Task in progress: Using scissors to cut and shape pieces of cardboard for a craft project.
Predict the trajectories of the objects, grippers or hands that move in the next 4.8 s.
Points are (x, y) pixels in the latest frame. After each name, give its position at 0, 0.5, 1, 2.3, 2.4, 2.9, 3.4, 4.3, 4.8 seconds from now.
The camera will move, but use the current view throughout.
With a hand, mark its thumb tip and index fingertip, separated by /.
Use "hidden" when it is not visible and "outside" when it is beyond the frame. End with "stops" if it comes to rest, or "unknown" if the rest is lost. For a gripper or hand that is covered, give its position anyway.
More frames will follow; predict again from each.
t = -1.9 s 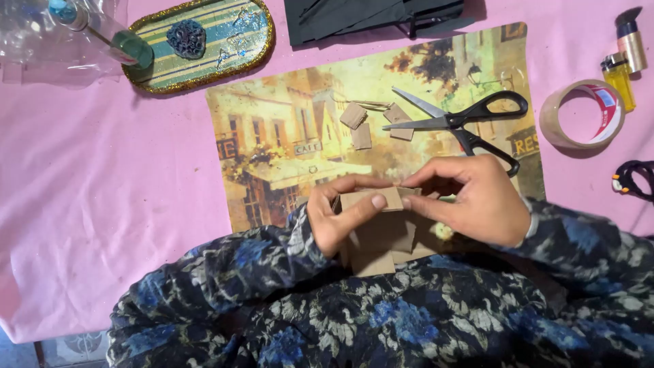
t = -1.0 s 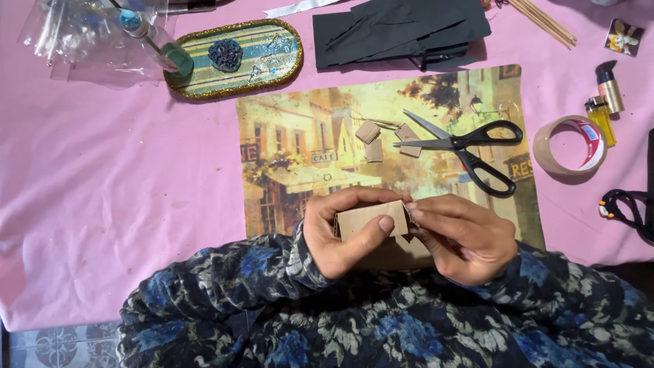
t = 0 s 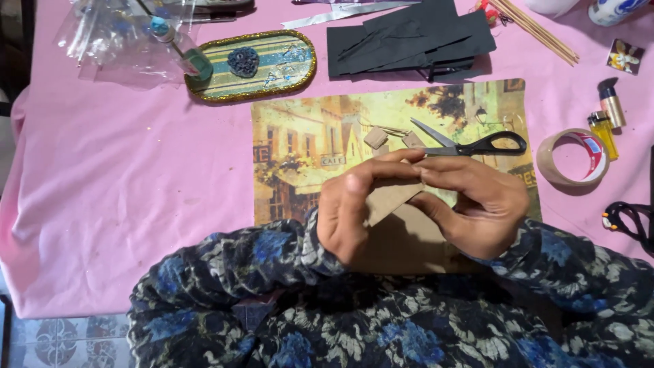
folded cardboard box: (388, 200) (388, 179) (389, 197) (384, 235) (382, 231) (379, 221) (377, 210) (377, 209) (381, 187)
left hand: (353, 175)/(423, 171) (389, 198)/(399, 153) (379, 266)/(387, 192) (363, 128)/(384, 161) (344, 130)/(385, 165) (333, 126)/(380, 154) (327, 122)/(374, 143) (345, 113)/(391, 141) (386, 127)/(408, 111)
right hand: (409, 193)/(424, 176) (409, 197)/(411, 164) (439, 156)/(422, 138) (381, 175)/(376, 164) (404, 161)/(385, 156) (421, 133)/(410, 137) (414, 131)/(406, 134) (395, 156)/(396, 147) (411, 140)/(416, 132)

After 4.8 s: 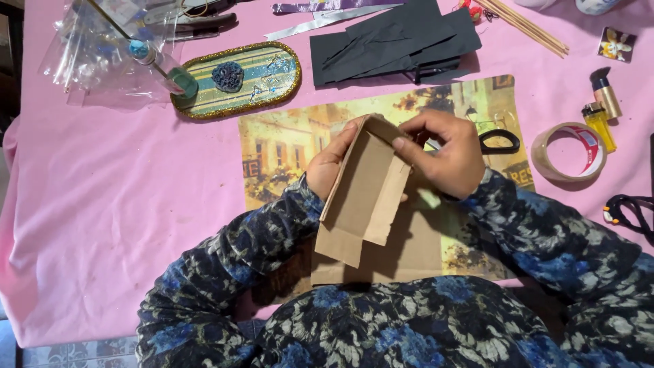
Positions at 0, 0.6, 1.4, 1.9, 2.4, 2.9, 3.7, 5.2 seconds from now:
folded cardboard box: (366, 187) (361, 190) (379, 182) (384, 181) (380, 183) (382, 195) (391, 198) (395, 201)
black-handled scissors: (485, 144) (449, 154) (464, 158) (477, 155) (470, 164) (418, 176) stops
left hand: (365, 128)/(386, 112) (344, 129)/(357, 132) (364, 133)/(370, 123) (374, 132)/(377, 117) (362, 116)/(371, 126) (372, 123)/(374, 138) (378, 142)/(378, 129) (371, 121)/(378, 132)
right hand: (392, 139)/(397, 131) (463, 152)/(467, 122) (481, 169)/(496, 158) (505, 176)/(503, 153) (504, 188)/(477, 153) (423, 207)/(421, 185) (414, 206)/(414, 186) (417, 201)/(416, 190)

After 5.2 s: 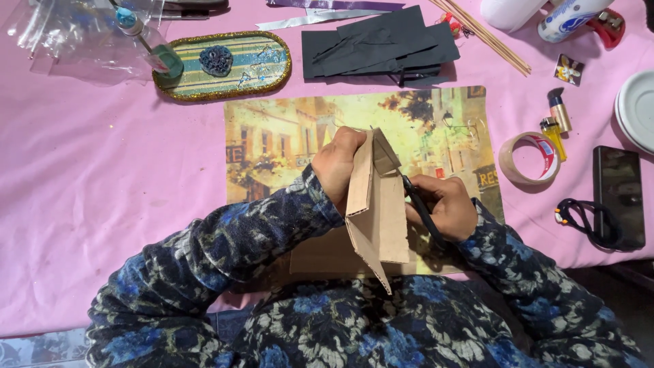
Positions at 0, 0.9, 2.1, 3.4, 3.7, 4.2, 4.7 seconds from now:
folded cardboard box: (377, 204) (377, 214) (384, 228) (374, 189) (367, 185) (348, 165) (344, 164)
black-handled scissors: (407, 184) (408, 182) (410, 192) (442, 125) (436, 125) (441, 134) (425, 150)
left hand: (361, 122)/(363, 135) (379, 139)/(380, 157) (379, 187)/(381, 174) (353, 162)/(341, 132) (373, 176)/(364, 167) (350, 151)/(338, 134) (363, 163)/(330, 148)
right hand: (399, 206)/(399, 195) (398, 206)/(404, 198) (400, 218)/(401, 205) (400, 168)/(418, 136) (393, 160)/(410, 137) (388, 170)/(399, 144) (387, 174)/(402, 151)

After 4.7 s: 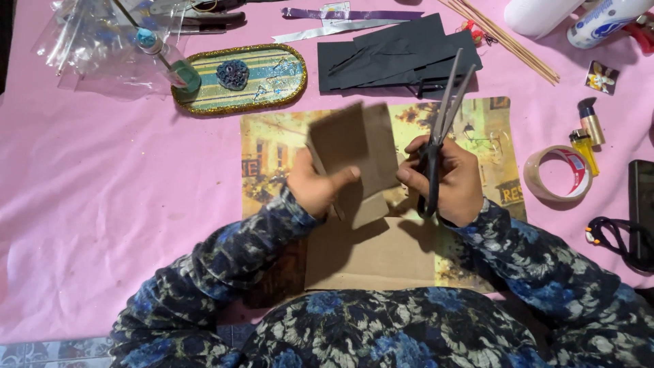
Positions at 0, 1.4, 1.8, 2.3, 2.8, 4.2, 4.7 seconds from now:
folded cardboard box: (356, 164) (370, 157) (368, 172) (375, 197) (376, 208) (369, 194) (374, 181)
black-handled scissors: (433, 148) (420, 182) stops
left hand: (374, 162)/(342, 148) (400, 153)/(394, 139) (340, 136)/(390, 161) (341, 141)/(389, 152) (355, 146)/(398, 159) (343, 144)/(378, 139) (367, 125)/(394, 125)
right hand: (397, 172)/(412, 150) (405, 152)/(410, 137) (391, 170)/(394, 160) (422, 171)/(424, 117) (409, 165)/(392, 149) (381, 155)/(381, 150) (388, 127)/(384, 131)

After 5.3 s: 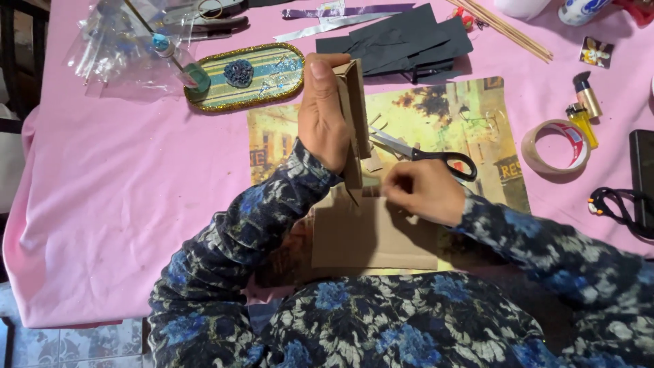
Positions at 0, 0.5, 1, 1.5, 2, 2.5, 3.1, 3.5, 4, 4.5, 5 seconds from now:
folded cardboard box: (354, 125) (350, 116) (360, 110) (369, 92) (368, 93) (376, 100) (381, 106) (383, 108) (385, 112) (386, 117) (388, 120)
black-handled scissors: (419, 155) (417, 168) (419, 168) (398, 164) (395, 160) (397, 160) (400, 162) (402, 164) (405, 163) (408, 166) (410, 168)
left hand: (318, 69)/(351, 69) (312, 53)/(342, 54) (321, 47)/(352, 45) (319, 27)/(356, 18) (312, 27)/(353, 18) (330, 39)/(370, 19) (331, 43)/(370, 27) (334, 46)/(372, 37) (339, 55)/(381, 42) (339, 60)/(381, 46) (343, 63)/(340, 22)
right hand: (383, 190)/(382, 191) (443, 188)/(442, 158) (437, 199)/(426, 169) (396, 194)/(389, 180) (388, 189)/(386, 175) (392, 190)/(389, 177) (393, 187)/(391, 181) (397, 186)/(392, 183) (396, 187)/(395, 178) (397, 188)/(397, 181) (404, 183)/(399, 177)

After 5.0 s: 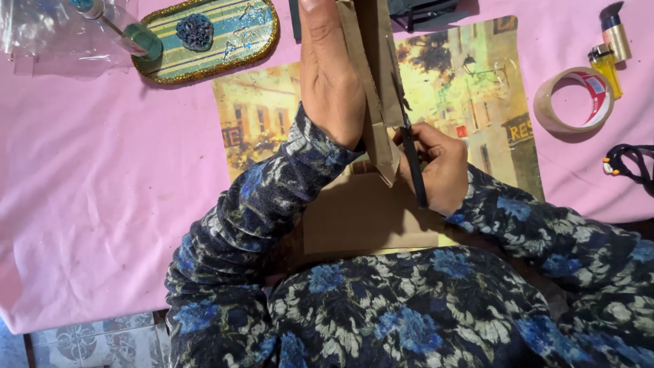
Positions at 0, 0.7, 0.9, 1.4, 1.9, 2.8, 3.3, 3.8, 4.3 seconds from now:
folded cardboard box: (376, 80) (373, 84) (372, 82) (378, 90) (379, 92) (391, 101) (393, 100) (399, 105) (400, 107)
black-handled scissors: (407, 133) (407, 130) (405, 123) (408, 120) (408, 120) (417, 119) stops
left hand: (310, 5)/outside (296, 3)/outside (300, 2)/outside (309, 13)/(367, 6) (316, 17)/(369, 14) (326, 18)/(387, 23) (335, 25)/(386, 28) (348, 33)/(396, 35) (347, 25)/(400, 40)
right hand: (400, 151)/(394, 143) (401, 146)/(398, 147) (404, 143)/(393, 132) (391, 144)/(393, 134) (381, 151)/(390, 131) (384, 148)/(391, 125) (389, 144)/(403, 142) (391, 143)/(401, 139) (389, 146)/(394, 128)

